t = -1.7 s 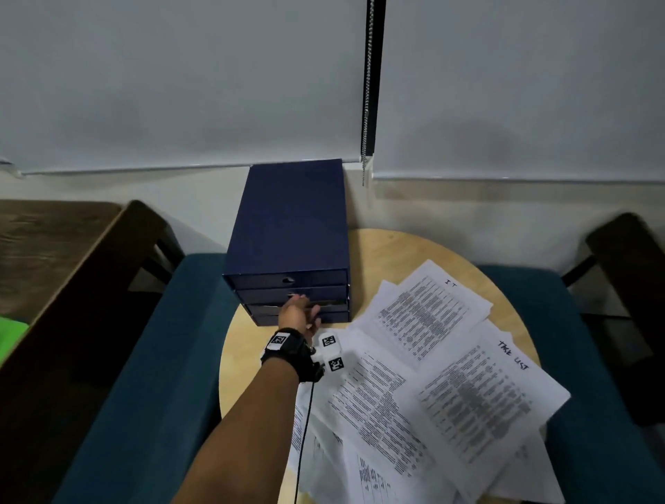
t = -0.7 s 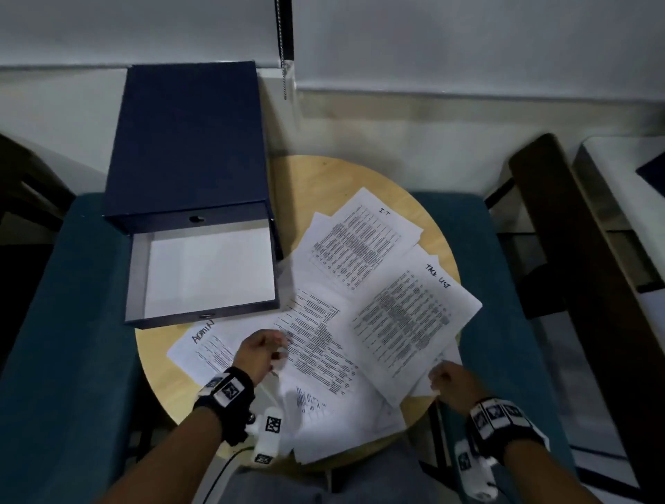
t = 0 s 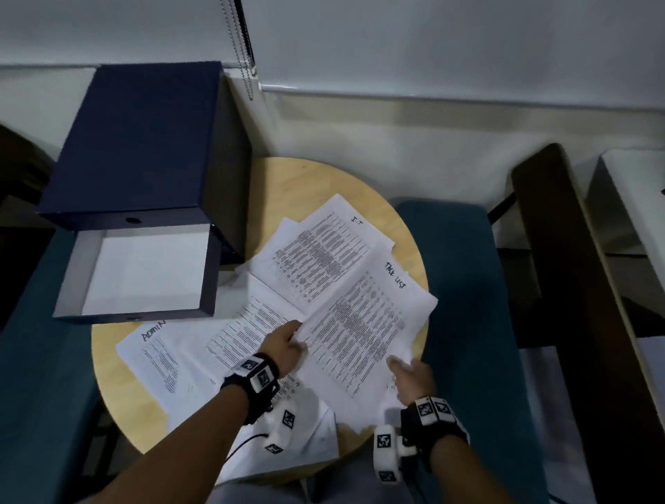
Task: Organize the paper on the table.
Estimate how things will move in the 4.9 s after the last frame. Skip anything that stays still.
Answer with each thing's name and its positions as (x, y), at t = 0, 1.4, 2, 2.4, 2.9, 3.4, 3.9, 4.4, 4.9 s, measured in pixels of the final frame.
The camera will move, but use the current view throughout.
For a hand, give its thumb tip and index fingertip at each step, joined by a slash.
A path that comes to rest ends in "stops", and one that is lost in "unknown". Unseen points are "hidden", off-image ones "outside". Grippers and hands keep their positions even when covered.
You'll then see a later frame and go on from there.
printed sheet headed TASK LIST: (359, 333) (223, 378) (245, 366) (226, 364) hidden hidden hidden hidden hidden
printed sheet headed IT: (393, 400) (292, 327) (340, 326) (298, 349) (284, 357) (301, 339) (343, 346) (338, 347) (337, 348)
printed sheet headed IT: hidden hidden hidden hidden (225, 322) (225, 322) (257, 370) (255, 366) (215, 336)
left hand: (300, 340)/(307, 338) (190, 393)/(191, 392) (223, 376)/(221, 375) (230, 371)/(229, 374) (262, 374)/(250, 358) (267, 362)/(264, 347) (228, 376)/(211, 357) (224, 370)/(227, 360) (178, 352)/(182, 326)
right hand: (385, 357)/(402, 362) (345, 338)/(345, 335) (386, 350)/(380, 346) (338, 372)/(338, 362) (319, 384)/(319, 375) (336, 364)/(341, 342) (367, 366)/(374, 352) stops

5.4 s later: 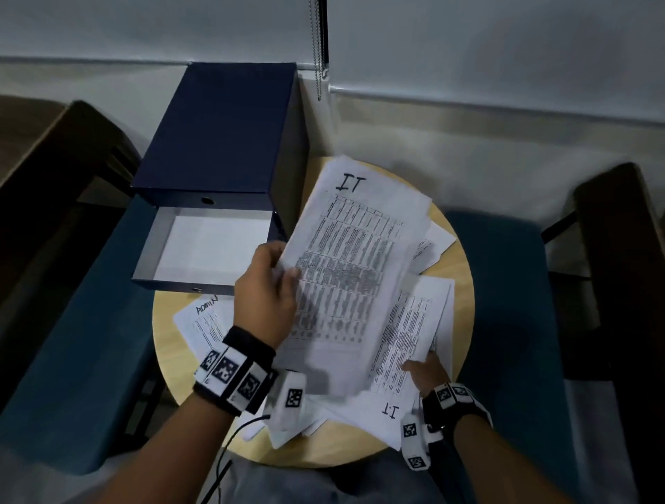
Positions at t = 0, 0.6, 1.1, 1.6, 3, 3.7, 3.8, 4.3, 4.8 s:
printed sheet headed IT: (403, 348) (425, 324) hidden hidden hidden hidden hidden hidden hidden
printed sheet headed IT: (343, 275) (363, 344) (370, 338) (387, 346) (387, 347) (410, 335) (411, 334) hidden hidden
printed sheet headed Task list: (245, 323) (245, 323) (245, 323) (279, 348) (315, 310) (350, 349) (349, 349) (380, 351) (366, 319)
left hand: (292, 267)/(286, 250) (313, 356)/(315, 341) (316, 342)/(329, 327) (265, 353)/(267, 349) (287, 332)/(291, 303) (311, 328)/(295, 339) (305, 335)/(295, 338) (334, 340)/(326, 327) (330, 310)/(326, 289)
right hand: (404, 368)/(423, 356) (410, 367)/(410, 350) (406, 353)/(412, 346) (417, 372)/(414, 357) (415, 370)/(421, 353) (420, 366)/(420, 356) (421, 370)/(418, 357) (404, 370)/(408, 344) (413, 334)/(413, 311)

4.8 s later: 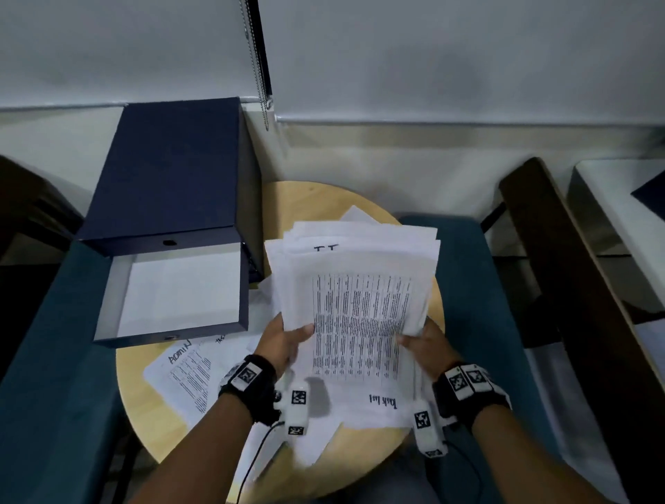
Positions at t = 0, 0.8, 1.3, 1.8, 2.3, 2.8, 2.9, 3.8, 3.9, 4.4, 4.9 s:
printed sheet headed Task list: (356, 330) (328, 354) (318, 359) (317, 362) (284, 366) (274, 341) hidden hidden hidden hidden hidden
printed sheet headed Task List: (421, 315) (421, 315) (391, 347) (439, 331) (358, 354) (335, 359) (326, 362) (318, 363) stops
printed sheet headed I.T: (359, 215) (359, 215) (359, 215) (359, 215) (359, 215) (359, 215) (359, 215) (351, 246) (349, 246) (348, 238) (345, 243)
left hand: (316, 330)/(307, 311) (285, 351)/(283, 360) (285, 371)/(271, 378) (283, 374)/(270, 377) (287, 372)/(270, 382) (302, 368)/(283, 381) (303, 368)/(279, 379) (285, 368)/(274, 374) (285, 368)/(273, 375) (286, 368)/(270, 375) (285, 368)/(268, 374)
right hand: (396, 337)/(392, 315) (400, 345)/(400, 333) (416, 369)/(426, 366) (483, 360)/(479, 359) (402, 375)/(401, 368) (368, 382)/(370, 370) (358, 385)/(359, 372) (363, 295)/(365, 301) (361, 292)/(363, 300) (362, 291)/(363, 297) (357, 283)/(362, 298)

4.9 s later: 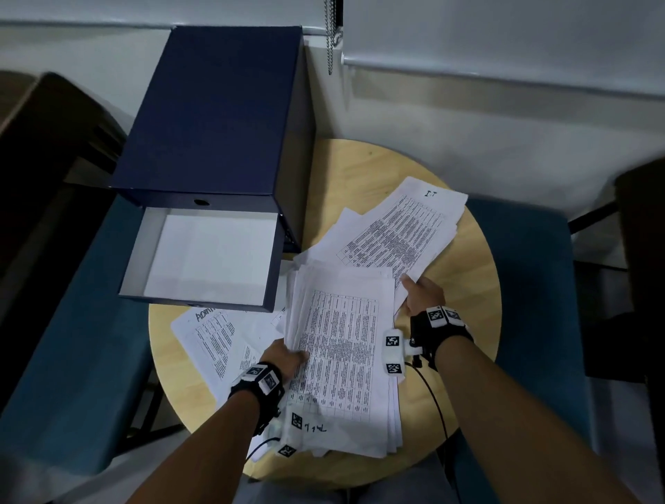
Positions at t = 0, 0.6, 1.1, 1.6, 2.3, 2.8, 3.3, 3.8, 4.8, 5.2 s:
printed sheet headed I.T: (400, 235) (454, 220) (363, 346) (369, 341) (405, 323) (395, 312) (406, 342) (404, 346) (408, 348) (475, 346)
printed sheet headed Admin: (335, 234) (335, 234) (335, 234) (335, 234) (335, 234) (335, 234) (335, 234) (354, 284) (379, 271) (409, 324)
left hand: (308, 352)/(289, 351) (306, 354)/(294, 357) (320, 351)/(299, 361) (325, 358)/(316, 353) (335, 345)/(326, 328) (337, 328)/(335, 314) (308, 346)/(305, 338) (299, 336)/(284, 303) (308, 288)/(319, 270) (332, 332)/(324, 310)
right hand: (403, 276)/(406, 294) (500, 268)/(494, 269) (399, 360)/(410, 341) (402, 369)/(412, 353) (436, 374)/(435, 369) (422, 347)/(431, 330) (434, 372)/(438, 354) (427, 372)/(437, 365) (427, 379)/(439, 365) (427, 368)/(429, 365)

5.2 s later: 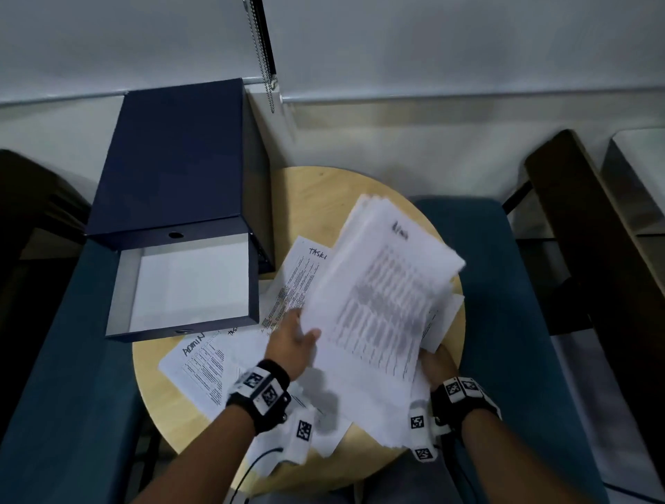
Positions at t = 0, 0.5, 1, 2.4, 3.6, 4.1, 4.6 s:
printed sheet headed Admin: (382, 307) (389, 347) (393, 348) hidden hidden hidden hidden
printed sheet headed TASKLIST: (296, 283) (296, 283) (304, 298) (364, 348) (364, 341) (367, 350) hidden
printed sheet headed Security: hidden (261, 357) (261, 357) (261, 357) (276, 330) (249, 284) (374, 349)
left hand: (317, 328)/(305, 311) (315, 367)/(324, 347) (274, 336)/(255, 328) (325, 357)/(317, 337) (279, 370)/(280, 342) (255, 282)/(257, 264) (327, 327)/(311, 316)
right hand: (409, 348)/(410, 346) (406, 357)/(419, 347) (414, 368)/(424, 352) (416, 337)/(411, 348) (406, 368)/(426, 354) (414, 374)/(424, 359) (416, 341)/(410, 357)

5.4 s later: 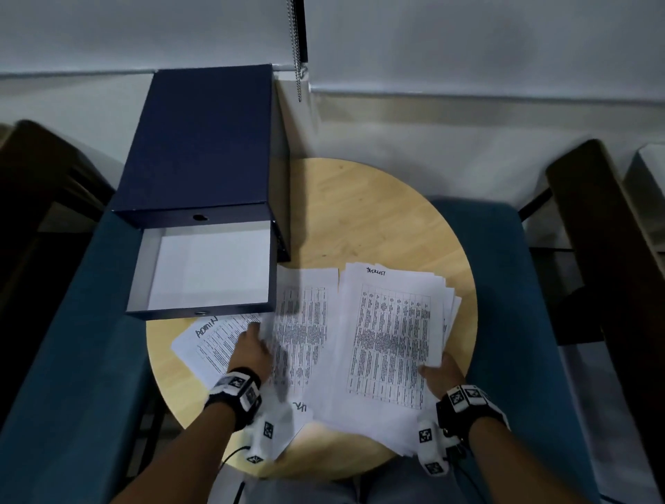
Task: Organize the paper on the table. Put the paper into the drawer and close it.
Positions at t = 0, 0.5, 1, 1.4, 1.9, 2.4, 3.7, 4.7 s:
printed sheet headed HR: (296, 338) (351, 286) (405, 335) (397, 343) (385, 346) (390, 348) hidden hidden
printed sheet headed ADMIN: (213, 350) (213, 350) (213, 350) (256, 365) (265, 352) (356, 307) (394, 331) (416, 278)
left hand: (262, 343)/(261, 332) (299, 310)/(307, 293) (344, 324)/(328, 308) (232, 376)/(205, 382) (243, 360)/(228, 363) (314, 344)/(321, 319) (355, 335)/(327, 333) (342, 289)/(334, 264)
right hand: (418, 365)/(427, 357) (416, 363)/(425, 357) (439, 342)/(426, 351) (418, 364)/(423, 358) (417, 365)/(421, 357) (415, 365)/(416, 356) (409, 341)/(414, 339) (431, 304)/(447, 275)

